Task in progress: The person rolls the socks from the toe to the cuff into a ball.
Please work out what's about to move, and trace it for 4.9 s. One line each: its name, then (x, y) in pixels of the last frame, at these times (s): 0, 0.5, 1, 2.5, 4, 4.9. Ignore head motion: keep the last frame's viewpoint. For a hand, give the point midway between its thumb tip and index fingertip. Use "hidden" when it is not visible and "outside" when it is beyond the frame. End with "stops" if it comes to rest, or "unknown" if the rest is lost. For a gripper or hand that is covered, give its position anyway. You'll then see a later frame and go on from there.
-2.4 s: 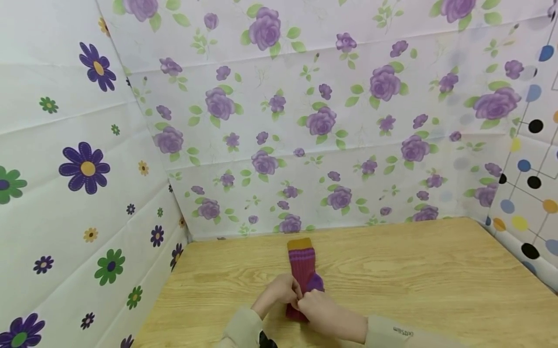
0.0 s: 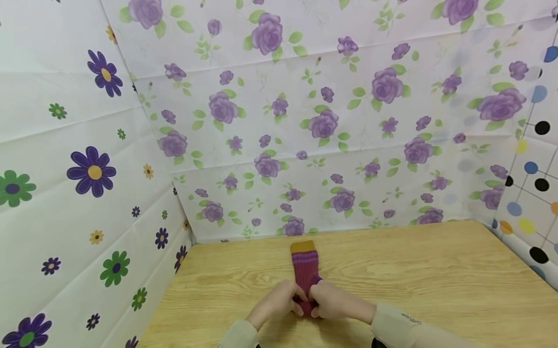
left hand: (303, 305) (301, 301) (301, 300) (304, 304) (305, 297) (304, 292)
right hand: (310, 308) (306, 305) (306, 304) (306, 302) (314, 293) (310, 299)

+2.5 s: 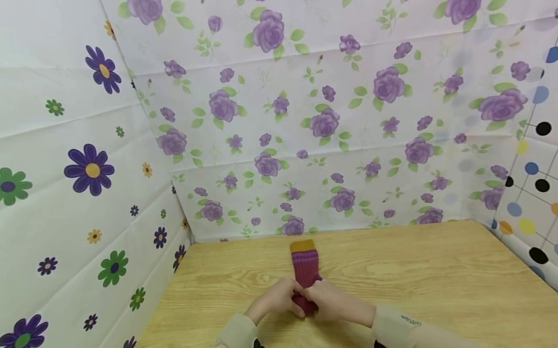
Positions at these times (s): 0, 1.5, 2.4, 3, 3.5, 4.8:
left hand: (304, 304) (305, 297) (304, 292) (302, 292) (304, 292) (302, 287)
right hand: (307, 302) (314, 293) (311, 299) (306, 293) (306, 297) (307, 290)

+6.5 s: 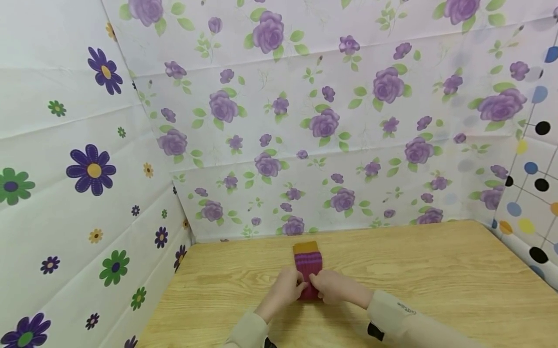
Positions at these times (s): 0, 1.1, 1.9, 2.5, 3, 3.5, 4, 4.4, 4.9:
maroon and purple socks with mustard cuffs: (309, 273) (315, 276) (319, 279) (318, 278) (318, 276) (317, 276) (316, 275) (316, 276) (321, 280)
left hand: (302, 285) (308, 290) (311, 292) (313, 290) (312, 291) (312, 287) (311, 286) (312, 288) (314, 290)

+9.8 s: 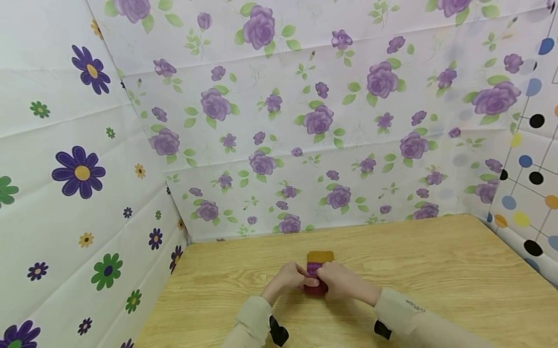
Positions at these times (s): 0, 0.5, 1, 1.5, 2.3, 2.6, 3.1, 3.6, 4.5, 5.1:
maroon and purple socks with mustard cuffs: (317, 276) (320, 277) (321, 279) (323, 279) (326, 285) (326, 290) (325, 291) (324, 289) stops
left hand: (310, 280) (310, 279) (312, 279) (312, 278) (317, 280) (318, 291) (316, 295) (316, 293) (316, 290) (317, 287)

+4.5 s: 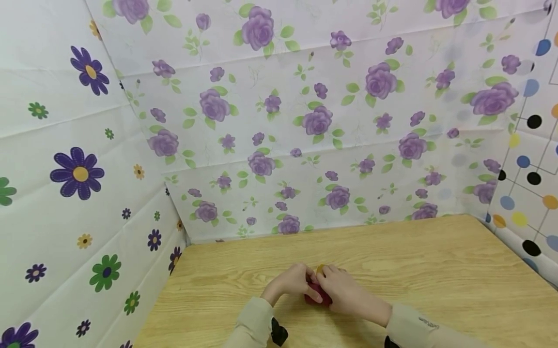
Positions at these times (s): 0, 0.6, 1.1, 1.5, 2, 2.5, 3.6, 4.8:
maroon and purple socks with mustard cuffs: (320, 289) (320, 287) (321, 287) (323, 285) (326, 282) (327, 280) (324, 274) (326, 260)
left hand: (315, 291) (316, 287) (317, 287) (318, 285) (319, 276) (320, 267) (314, 261) (322, 256)
right hand: (319, 290) (322, 289) (323, 288) (323, 286) (326, 280) (325, 275) (327, 273) (325, 260)

